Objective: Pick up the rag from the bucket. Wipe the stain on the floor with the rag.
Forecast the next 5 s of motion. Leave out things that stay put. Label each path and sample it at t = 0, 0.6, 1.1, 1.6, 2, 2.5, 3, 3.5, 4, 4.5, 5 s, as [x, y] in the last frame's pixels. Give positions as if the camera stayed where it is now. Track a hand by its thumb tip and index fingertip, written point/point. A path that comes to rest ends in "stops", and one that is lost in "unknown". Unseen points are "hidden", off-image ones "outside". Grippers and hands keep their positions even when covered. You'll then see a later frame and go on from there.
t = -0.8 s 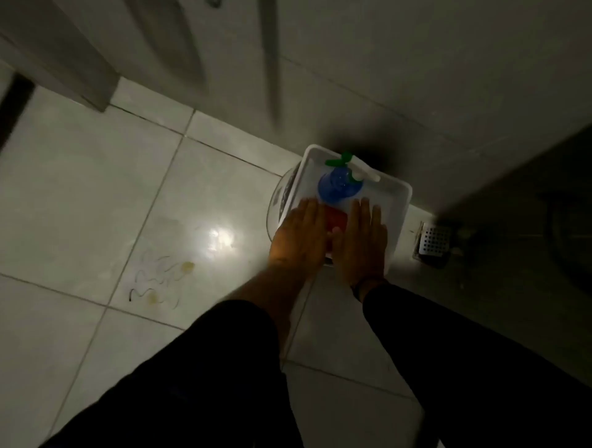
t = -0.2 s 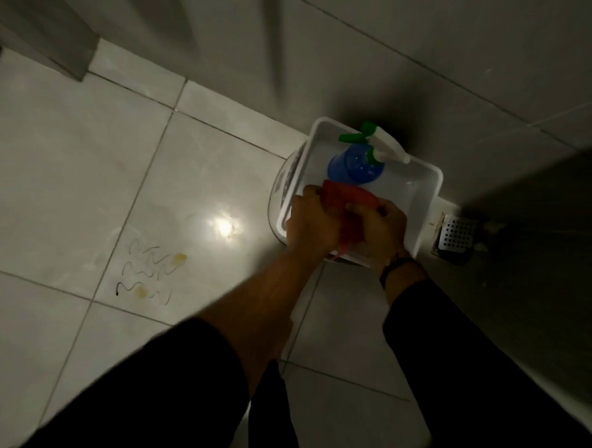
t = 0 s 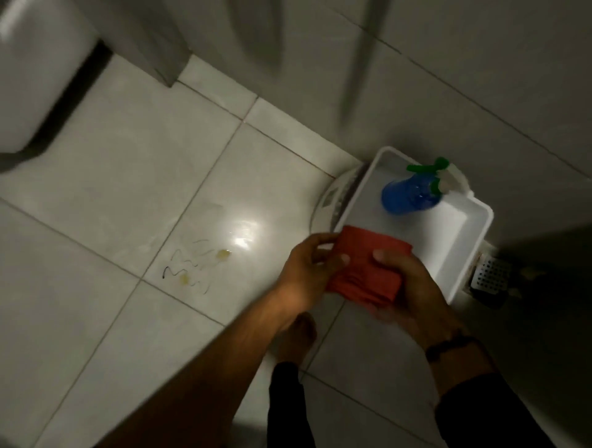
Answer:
red folded rag: [367, 266] [171, 268] [163, 259] [164, 259] [204, 242] [180, 221] [174, 264] [171, 293] [209, 291] [230, 236] [217, 301]
left hand: [347, 258]/[342, 239] [146, 326]/[129, 318] [152, 322]/[130, 312] stops
right hand: [365, 254]/[355, 241] [168, 256]/[176, 256] [158, 268]/[152, 244] [156, 267]/[157, 243] [200, 250]/[208, 227] [179, 234]/[183, 211] [171, 275]/[166, 252] [172, 298]/[164, 275] [207, 298]/[206, 273] [220, 232]/[229, 212] [213, 313]/[209, 289]

